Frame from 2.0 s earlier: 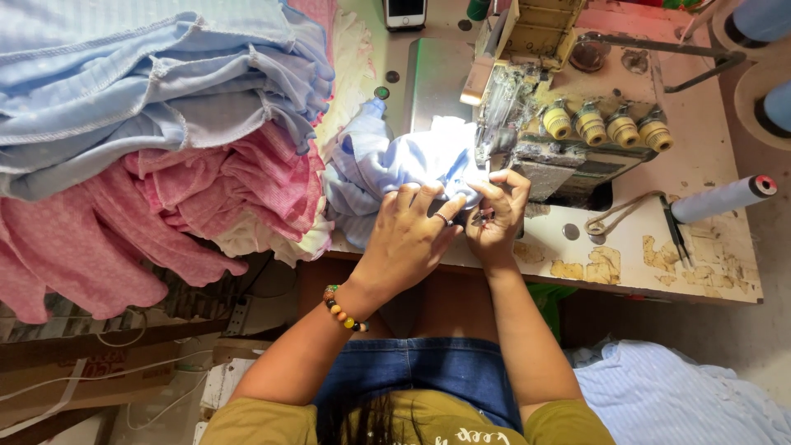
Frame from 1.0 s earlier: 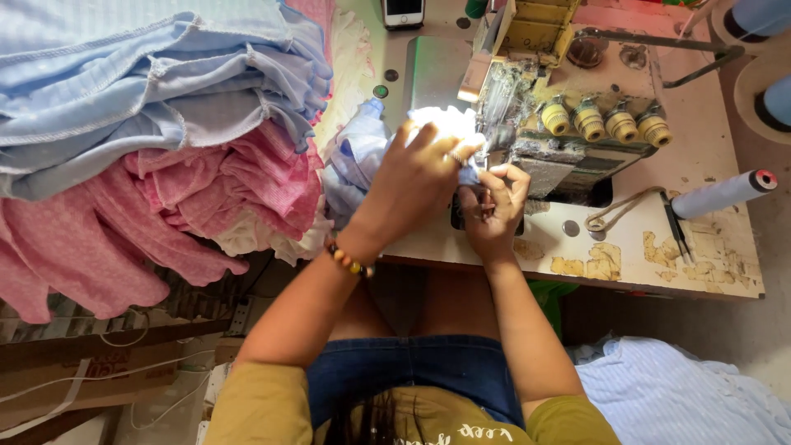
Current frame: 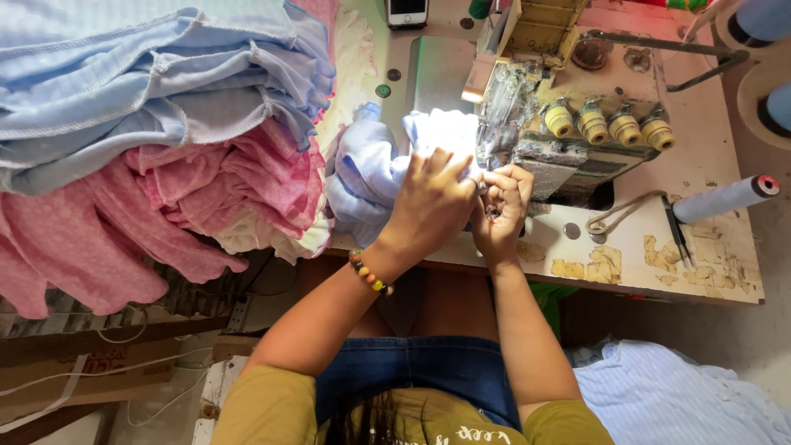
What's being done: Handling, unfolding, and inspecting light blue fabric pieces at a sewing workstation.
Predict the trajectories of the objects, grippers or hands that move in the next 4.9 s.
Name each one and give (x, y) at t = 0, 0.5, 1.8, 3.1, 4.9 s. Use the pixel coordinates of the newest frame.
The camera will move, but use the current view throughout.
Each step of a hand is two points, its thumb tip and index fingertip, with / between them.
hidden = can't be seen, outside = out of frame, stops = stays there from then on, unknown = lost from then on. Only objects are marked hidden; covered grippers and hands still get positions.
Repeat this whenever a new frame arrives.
light blue fabric piece: (386, 164) (378, 151) (393, 222) (368, 180) (447, 194)
black thread snips: (492, 210) (502, 214) (526, 155) (443, 183) hidden
left hand: (476, 185)/(470, 183) (464, 135)/(463, 116) (432, 159)/(427, 137) (410, 205)/(389, 195) (143, 213)/(105, 223)
right hand: (479, 188)/(485, 179) (480, 187)/(495, 197) (494, 162)/(535, 165) (440, 191)/(454, 191) unknown

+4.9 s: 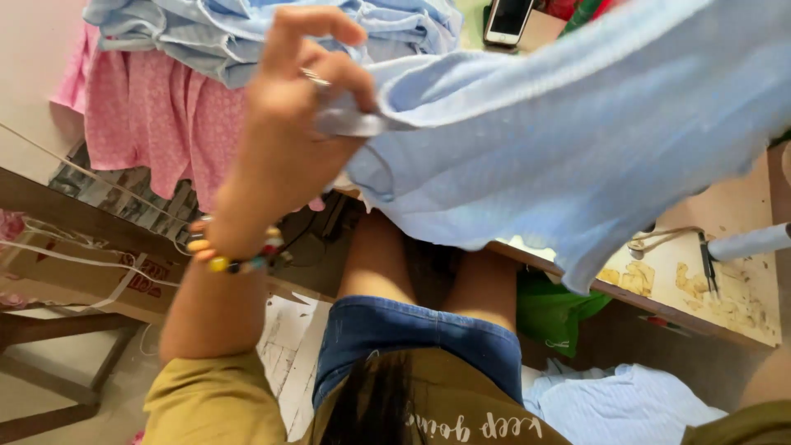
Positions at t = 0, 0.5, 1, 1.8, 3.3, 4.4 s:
light blue fabric piece: (569, 148) outside outside (502, 85) stops
black thread snips: hidden hidden outside (472, 231) (490, 244) outside

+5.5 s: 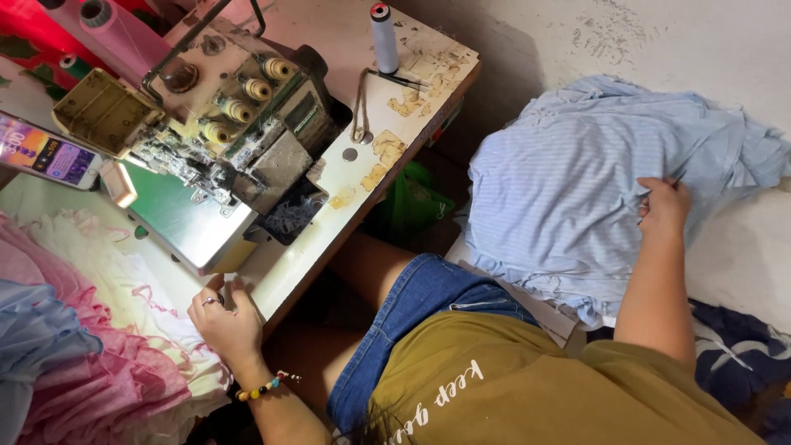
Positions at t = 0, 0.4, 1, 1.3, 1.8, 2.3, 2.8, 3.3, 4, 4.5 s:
light blue fabric piece: (599, 185) (499, 217) (333, 303) (320, 333) (229, 397) (273, 431) (275, 380) (224, 283) (194, 276) (168, 285)
black thread snips: (645, 205) (493, 213) (416, 255) (456, 199) (404, 262) (344, 336) hidden hidden (257, 236) (262, 254)
left hand: (233, 284)/(224, 282) (326, 293)/(320, 284) (369, 287)/(380, 290) (275, 331)/(285, 315) (219, 386)/(213, 369) (292, 380)/(299, 375) (274, 357)/(280, 356) (173, 222)/(148, 221) (185, 196)/(181, 190) (263, 331)/(185, 291)
right hand: (640, 180)/(664, 184) (463, 235)/(474, 219) (406, 273)/(404, 268) (432, 200)/(443, 200) outside/(230, 414) (323, 360)/(330, 353) (335, 263)/(342, 270) (301, 262)/(298, 257) (230, 231)/(221, 223) (234, 252)/(216, 245)

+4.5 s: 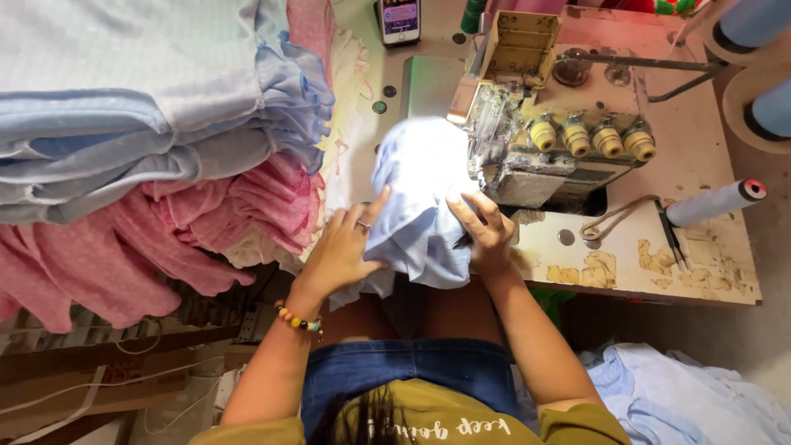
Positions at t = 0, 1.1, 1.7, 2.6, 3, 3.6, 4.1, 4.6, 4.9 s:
light blue fabric piece: (420, 204) (398, 193) (413, 210) (403, 194) (406, 188) (405, 183) (403, 177) (403, 171) (403, 168)
left hand: (383, 272)/(386, 193) (309, 225)/(318, 224) (356, 232)/(371, 171) (355, 195)/(329, 162) (355, 194)/(324, 157) (352, 195)/(328, 159) (350, 198)/(326, 160) (346, 199)/(329, 162) (342, 200)/(330, 165)

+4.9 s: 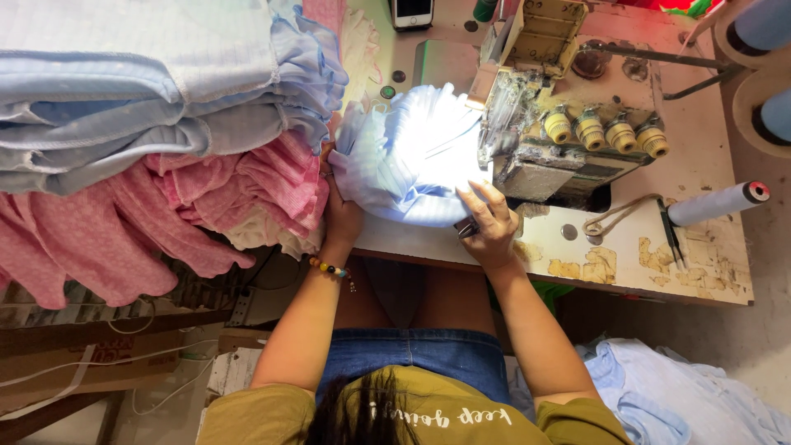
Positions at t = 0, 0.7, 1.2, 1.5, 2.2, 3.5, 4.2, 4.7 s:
light blue fabric piece: (414, 156) (423, 139) (418, 144) (415, 169) (412, 163) (412, 170) stops
black thread snips: (467, 227) (470, 227) (482, 221) (487, 219) (482, 223) stops
left hand: (349, 185)/(339, 149) (387, 189)/(380, 138) (363, 188)/(361, 184) (417, 279)/(402, 276) (461, 268)/(450, 267) (382, 255)/(381, 263) (433, 276)/(433, 258) (419, 278)/(424, 241)
right hand: (461, 203)/(458, 188) (453, 202)/(462, 188) (471, 198)/(481, 179) (480, 193)/(473, 182) (471, 194)/(464, 184) (469, 195)/(462, 193) stops

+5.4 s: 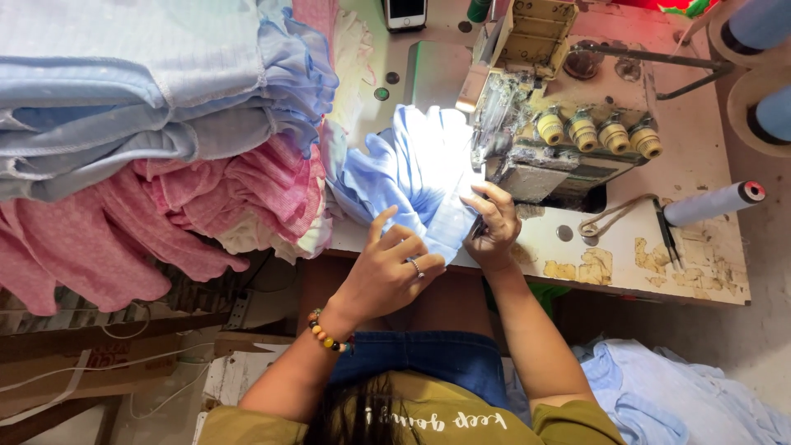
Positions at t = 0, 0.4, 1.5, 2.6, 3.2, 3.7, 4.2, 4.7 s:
light blue fabric piece: (410, 177) (409, 169) (397, 162) (382, 179) (414, 236) (373, 193) (379, 186) (371, 206)
black thread snips: (478, 227) (481, 229) (493, 223) (469, 151) (481, 167) (433, 242) (450, 212) (425, 255)
left hand: (446, 261)/(440, 260) (451, 238)/(445, 240) (455, 148)/(442, 145) (428, 173)/(415, 153) (390, 200)/(370, 206) (337, 112)/(346, 97) (377, 195)/(372, 155) (380, 250)/(356, 204)
right hand: (473, 200)/(460, 197) (477, 199)/(464, 200) (470, 202)/(484, 207) (486, 182)/(488, 191) (479, 178)/(492, 172) (421, 243)/(424, 222) (401, 202)/(409, 186) (390, 257)/(399, 241)

